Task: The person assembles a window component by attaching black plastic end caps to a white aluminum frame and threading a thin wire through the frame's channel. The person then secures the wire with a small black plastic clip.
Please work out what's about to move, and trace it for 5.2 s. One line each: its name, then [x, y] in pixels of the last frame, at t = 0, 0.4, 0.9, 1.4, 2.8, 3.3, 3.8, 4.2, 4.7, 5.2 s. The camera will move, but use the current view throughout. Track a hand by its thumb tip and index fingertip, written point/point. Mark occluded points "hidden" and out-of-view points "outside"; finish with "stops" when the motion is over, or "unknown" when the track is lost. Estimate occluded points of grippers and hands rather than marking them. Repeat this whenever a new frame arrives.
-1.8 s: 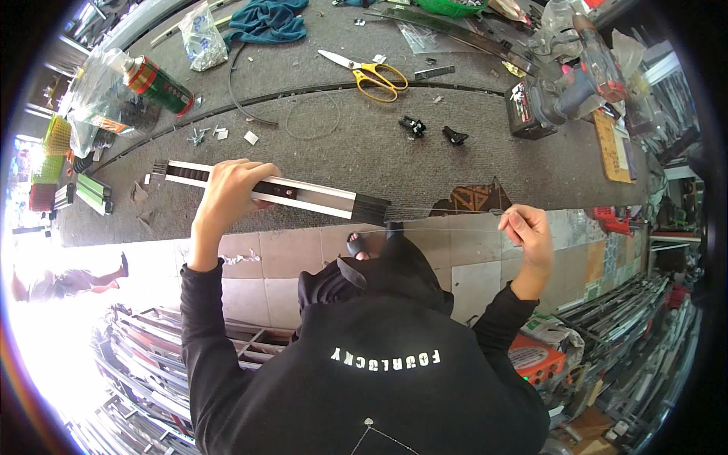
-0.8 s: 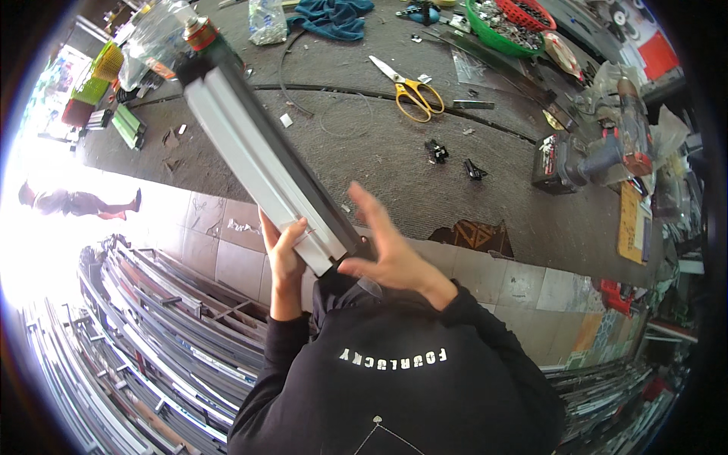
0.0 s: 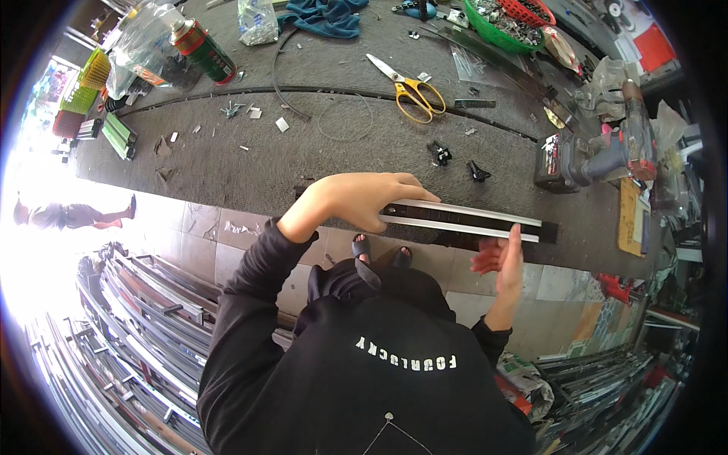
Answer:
white aluminum frame with black end caps: [438, 216] [421, 209] [415, 206] stops
thin gray wire: hidden [288, 203] [289, 190] [249, 253] [269, 229] [253, 225] [264, 216] [270, 214] [301, 218] [324, 206]
left hand: [385, 226]/[435, 196] [289, 206]/[284, 184] [272, 194]/[274, 192] [166, 320]/[172, 322] [197, 232]/[200, 239] [226, 215]/[224, 209] [259, 199]/[275, 205] [265, 193]/[278, 194] [294, 200]/[302, 198] [310, 202]/[313, 203]
right hand: [521, 225]/[483, 248] [495, 221]/[487, 247] [394, 218]/[412, 185] [374, 266]/[369, 262] [315, 245]/[313, 256] [275, 264]/[289, 241] [254, 224]/[258, 217] [250, 240]/[254, 239] [289, 256]/[297, 246] [328, 219]/[334, 211]

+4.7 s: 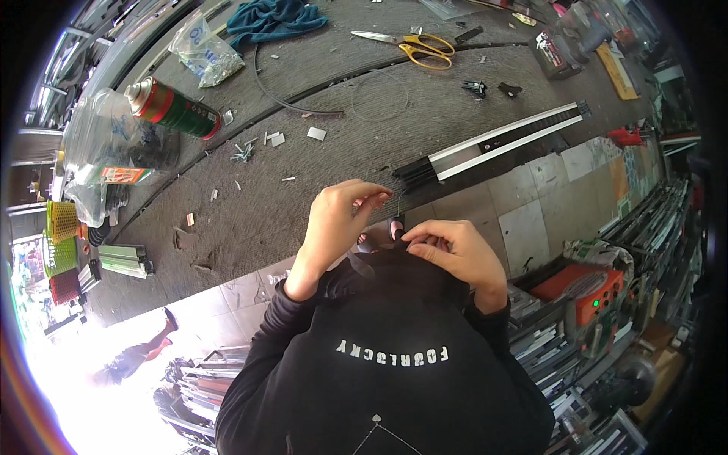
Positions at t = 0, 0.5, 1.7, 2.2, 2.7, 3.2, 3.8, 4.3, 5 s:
thin gray wire: [398, 210] [417, 185] [395, 221] [404, 191] [421, 177] [415, 178] [418, 177] [418, 180] [513, 157]
left hand: [380, 197]/[385, 191] [397, 190]/[395, 192] [384, 227]/[388, 228] [353, 200]/[360, 200] [392, 191]/[396, 202] [396, 187]/[386, 198] [399, 188]/[397, 204] [395, 188]/[397, 200] [422, 248]/[429, 227]
right hand: [414, 252]/[410, 239] [437, 191]/[438, 181] [401, 217]/[398, 218] [454, 182]/[453, 176] [455, 175]/[452, 169] [442, 167]/[446, 177] [441, 167]/[439, 168] [440, 171]/[436, 168] [612, 102]/[604, 96]

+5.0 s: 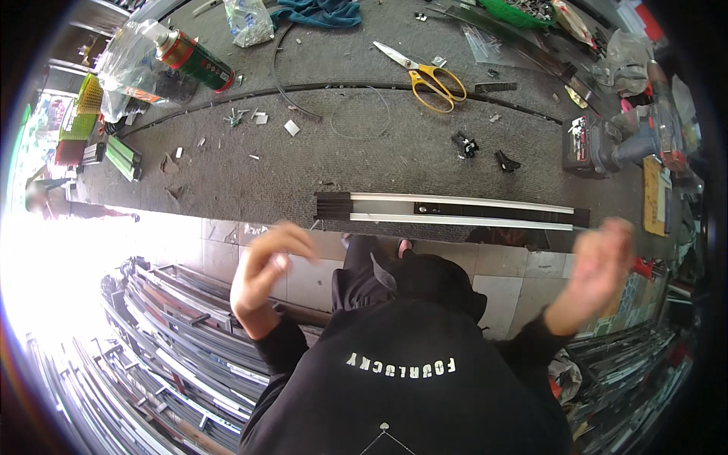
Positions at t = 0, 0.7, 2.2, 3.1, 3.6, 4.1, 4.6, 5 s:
thin gray wire: [455, 232] [464, 241] [565, 256] [537, 276] [334, 245] [538, 183] [525, 235] [456, 267]
left hand: [294, 270]/[319, 256] [535, 236]/[560, 244] [559, 186]/[547, 191] [569, 235]/[523, 208] [155, 286]/[243, 245] [576, 157]/[555, 184] [614, 218]/[605, 265] [534, 298]/[521, 304]
right hand: [609, 230]/[604, 217] [641, 315]/[644, 306] [648, 202]/[639, 203] [603, 202]/[588, 208] [566, 216]/[560, 220] [570, 208]/[576, 186] [422, 241]/[398, 211] [382, 236]/[362, 241]

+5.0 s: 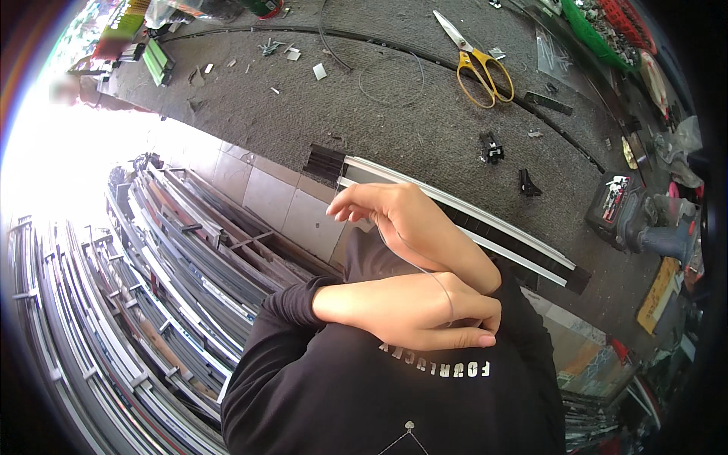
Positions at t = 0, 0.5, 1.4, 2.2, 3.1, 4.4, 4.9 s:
white aluminum frame with black end caps: [441, 210] [441, 210] [445, 215] [443, 216] [444, 216] [456, 210] [456, 210]
thin gray wire: [423, 273] [353, 196] [382, 211] [379, 210] [420, 231] [529, 304] [563, 312]
left hand: [486, 343]/[473, 340] [281, 163]/[287, 166] [284, 147]/[318, 159] [276, 155]/[321, 156] [311, 163]/[318, 160] [502, 259]/[467, 267] [541, 340]/[561, 302]
right hand: [366, 210]/[343, 208] [400, 197]/[404, 190] [403, 214]/[394, 210] [383, 192]/[375, 188] [435, 215]/[425, 206] [622, 431]/[618, 422] [579, 329]/[576, 330]

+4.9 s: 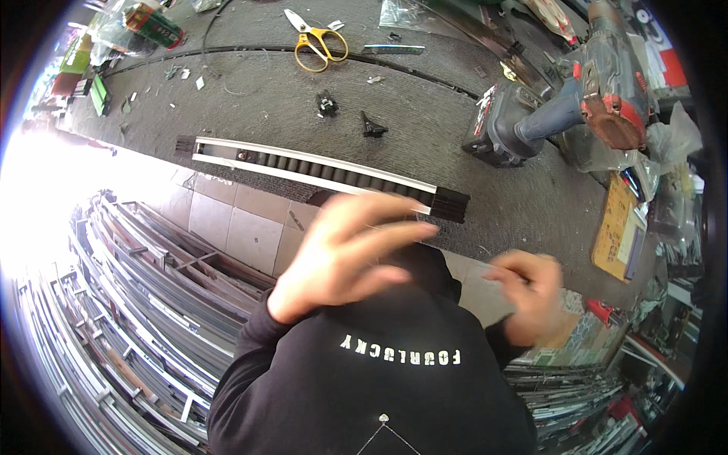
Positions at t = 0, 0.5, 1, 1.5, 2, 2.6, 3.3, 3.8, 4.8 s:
thin gray wire: [466, 259] [391, 245] [374, 237] [415, 242] [428, 238] [428, 218] [419, 197] [374, 194] [380, 188]
left hand: [405, 280]/[418, 228] [265, 216]/[273, 221] [200, 214]/[201, 228] [379, 230]/[384, 231] [406, 234]/[413, 231] [386, 222]/[397, 220] [393, 202]/[402, 201] [349, 203]/[356, 206] [361, 180]/[364, 183]
right hand: [496, 277]/[493, 280] [500, 266]/[493, 272] [521, 252]/[512, 259] [445, 246]/[440, 250] [446, 248]/[440, 244] [478, 225]/[471, 216] [434, 218]/[437, 198] [400, 192]/[392, 187] [392, 203]/[384, 191]

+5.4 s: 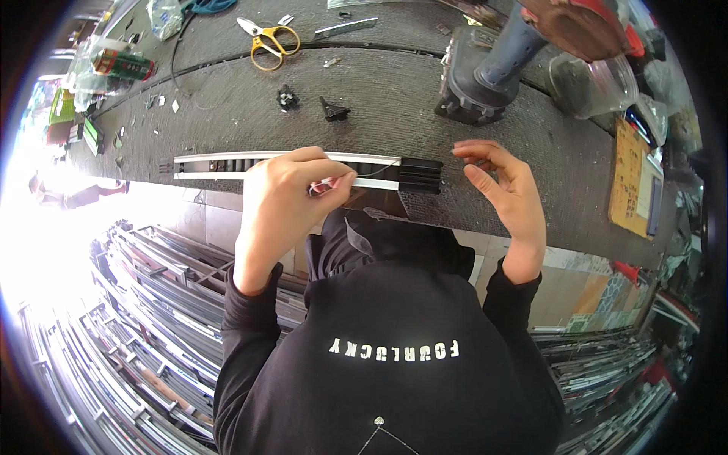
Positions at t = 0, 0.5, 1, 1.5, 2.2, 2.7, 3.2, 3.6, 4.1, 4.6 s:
white aluminum frame with black end caps: [289, 166] [289, 166] [289, 166] [289, 166] [296, 160] [285, 158] [247, 149] [240, 151] stops
thin gray wire: [375, 172] [377, 175] [394, 177] [458, 181] [405, 187] [502, 191] [535, 227] [495, 204] [432, 131] [461, 145]
left hand: [344, 179]/[340, 173] [343, 174]/[336, 175] [377, 175]/[369, 175] [376, 175]/[370, 170] [395, 173]/[387, 166] [364, 192]/[358, 130] [275, 170]/[267, 129] [457, 238]/[465, 219] [557, 213]/[546, 202] [251, 196]/[237, 201]
right hand: [461, 171]/[456, 155] [459, 180]/[452, 173] [431, 196]/[435, 184] [522, 206]/[523, 196] [438, 176]/[438, 169] [625, 264]/[630, 251] [645, 376]/[640, 379] [659, 383]/[658, 383] [676, 318]/[678, 312] [694, 249]/[691, 245]

